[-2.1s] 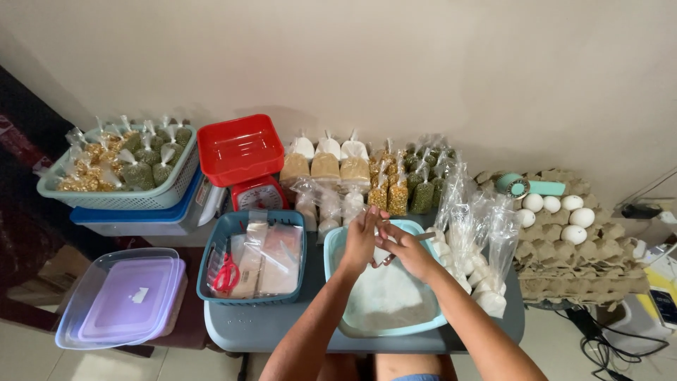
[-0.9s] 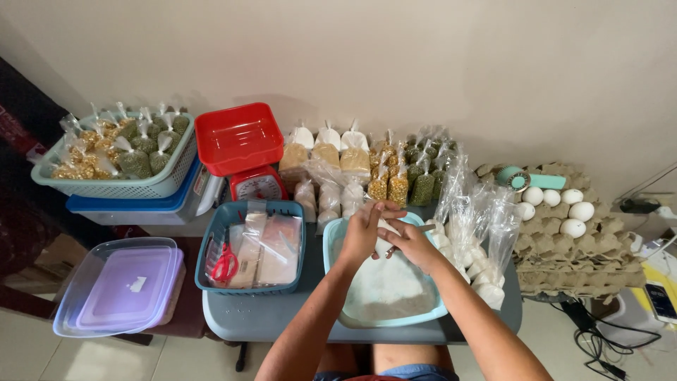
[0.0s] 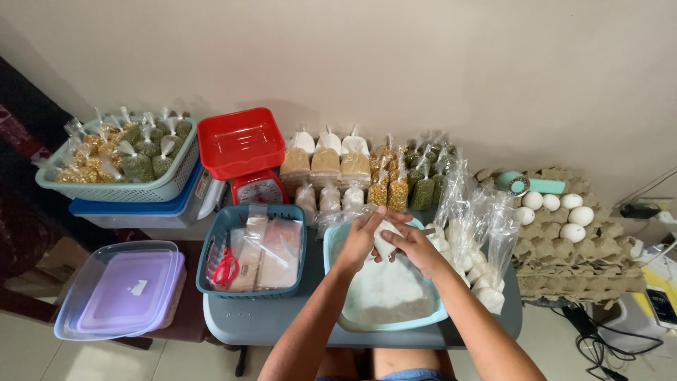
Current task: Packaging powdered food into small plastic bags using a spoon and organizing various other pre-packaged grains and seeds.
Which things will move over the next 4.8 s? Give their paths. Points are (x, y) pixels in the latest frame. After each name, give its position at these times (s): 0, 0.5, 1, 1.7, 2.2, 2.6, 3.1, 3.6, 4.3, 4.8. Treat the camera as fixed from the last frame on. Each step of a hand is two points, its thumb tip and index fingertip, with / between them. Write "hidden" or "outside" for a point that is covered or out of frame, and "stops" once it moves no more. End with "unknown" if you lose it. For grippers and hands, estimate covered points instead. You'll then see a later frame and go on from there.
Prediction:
left hand: (393, 200)/(402, 216) (388, 205)/(402, 222) (389, 207)/(400, 223) (397, 200)/(398, 210) (397, 203)/(402, 219) (387, 206)/(403, 205) (396, 206)/(404, 229) (389, 210)/(396, 234) (387, 203)/(398, 227) (388, 206)/(397, 232)
right hand: (379, 233)/(373, 230) (379, 230)/(373, 227) (380, 232)/(376, 232) (387, 234)/(375, 223) (366, 255)/(383, 226) (380, 241)/(376, 233) (374, 248)/(373, 238) (378, 232)/(375, 236) (372, 241)/(372, 231) (375, 241)/(374, 237)

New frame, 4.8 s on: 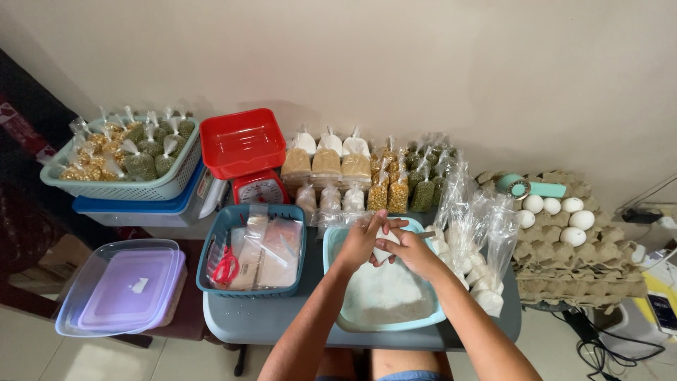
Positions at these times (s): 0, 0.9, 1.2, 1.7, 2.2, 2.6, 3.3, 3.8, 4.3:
left hand: (388, 207)/(396, 233) (387, 196)/(394, 212) (385, 203)/(406, 214) (386, 204)/(393, 236) (391, 208)/(393, 236) (390, 208)/(390, 239) (387, 200)/(398, 217) (379, 204)/(405, 211) (389, 203)/(393, 234)
right hand: (375, 242)/(374, 238) (377, 247)/(372, 230) (377, 243)/(375, 234) (374, 243)/(370, 241) (371, 243)/(369, 239) (372, 242)/(369, 239) (380, 223)/(374, 219) (373, 242)/(369, 234) (376, 243)/(374, 247)

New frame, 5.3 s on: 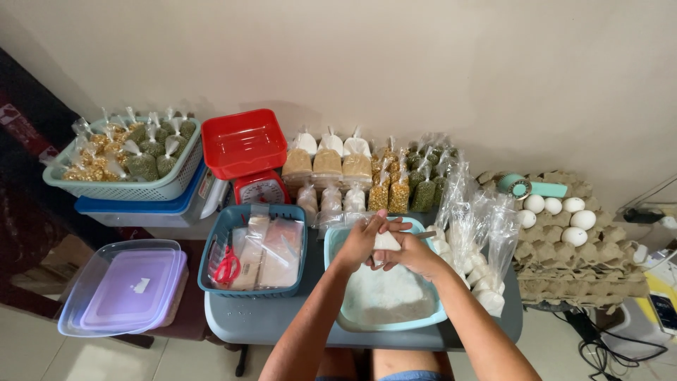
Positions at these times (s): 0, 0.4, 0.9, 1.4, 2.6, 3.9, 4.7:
left hand: (387, 206)/(388, 235) (393, 199)/(392, 230) (390, 204)/(402, 229) (391, 189)/(395, 206) (387, 207)/(402, 229) (376, 203)/(399, 207) (380, 205)/(406, 218)
right hand: (367, 256)/(368, 244) (370, 255)/(365, 244) (372, 254)/(369, 239) (374, 254)/(373, 229) (374, 239)/(366, 237) (385, 232)/(376, 227) (374, 241)/(368, 241)

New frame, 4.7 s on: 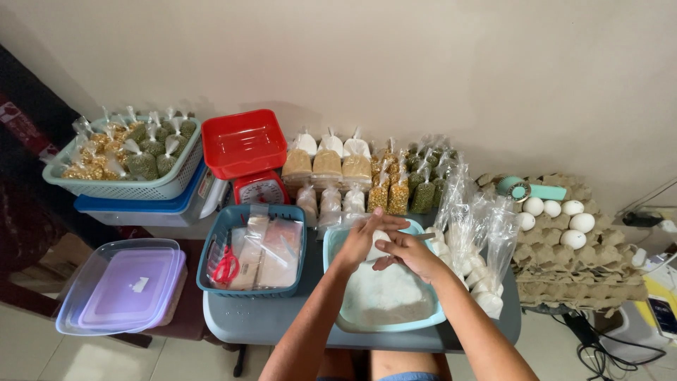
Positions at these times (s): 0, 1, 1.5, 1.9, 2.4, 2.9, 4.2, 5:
small clear plastic bag of white powder: (379, 242) (380, 252) (381, 243) (378, 241) (391, 234) (393, 232) (407, 234) (373, 220)
left hand: (380, 206)/(406, 220) (391, 221)/(403, 223) (385, 212)/(400, 219) (401, 243)/(400, 250) (402, 235)/(407, 244) (406, 229)/(403, 228) (395, 226)/(396, 231) (367, 222)/(375, 227)
right hand: (375, 243)/(368, 243) (369, 246)/(361, 245) (371, 244)/(372, 240) (362, 256)/(368, 223) (433, 162)/(413, 168) (473, 145)/(453, 155) (389, 239)/(385, 239) (397, 241)/(389, 232)

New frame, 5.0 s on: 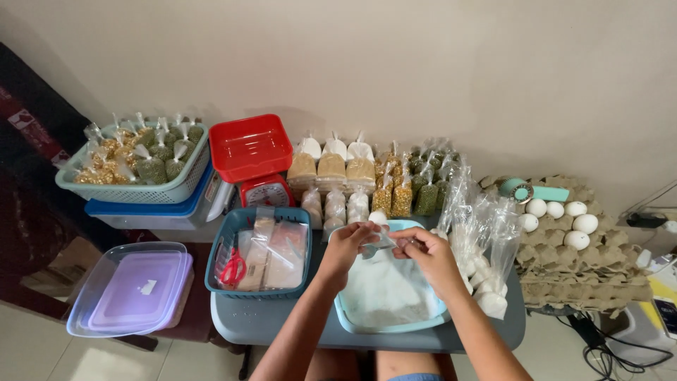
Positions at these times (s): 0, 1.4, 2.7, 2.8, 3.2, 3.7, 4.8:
small clear plastic bag of white powder: (378, 222) (376, 234) (397, 260) (398, 261) (399, 266) (400, 268) (401, 274)
left hand: (372, 224)/(380, 229) (374, 238)/(388, 239) (378, 214)/(377, 213) (384, 214)/(382, 210) (381, 208)/(379, 204) (378, 202)/(377, 198) (369, 189)/(371, 188)
right hand: (401, 242)/(393, 234) (398, 239)/(402, 237) (389, 241)/(381, 240) (395, 230)/(382, 240) (390, 242)/(383, 250) (392, 247)/(388, 257) (390, 254)/(381, 262)

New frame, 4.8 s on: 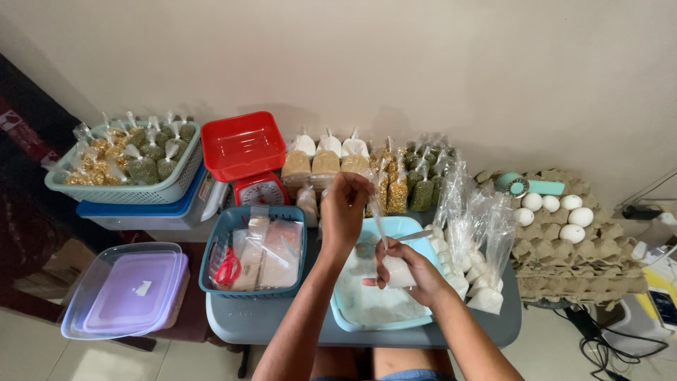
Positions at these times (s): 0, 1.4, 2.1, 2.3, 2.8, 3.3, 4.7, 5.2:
small clear plastic bag of white powder: (398, 271) (394, 273) (388, 241) (393, 233) (390, 232) (386, 236) (388, 242) (395, 231)
left hand: (364, 186)/(367, 185) (363, 181)/(365, 181) (370, 183)/(360, 177) (396, 214)/(395, 218) (396, 227)/(393, 218) (403, 236)/(394, 232) (405, 217)/(405, 229) (390, 208)/(387, 207)
right hand: (386, 251)/(378, 259) (384, 252)/(378, 264) (391, 234)/(383, 226) (400, 225)/(394, 223) (392, 239)/(399, 218) (388, 248)/(396, 215) (381, 245)/(374, 240) (389, 238)/(386, 234)

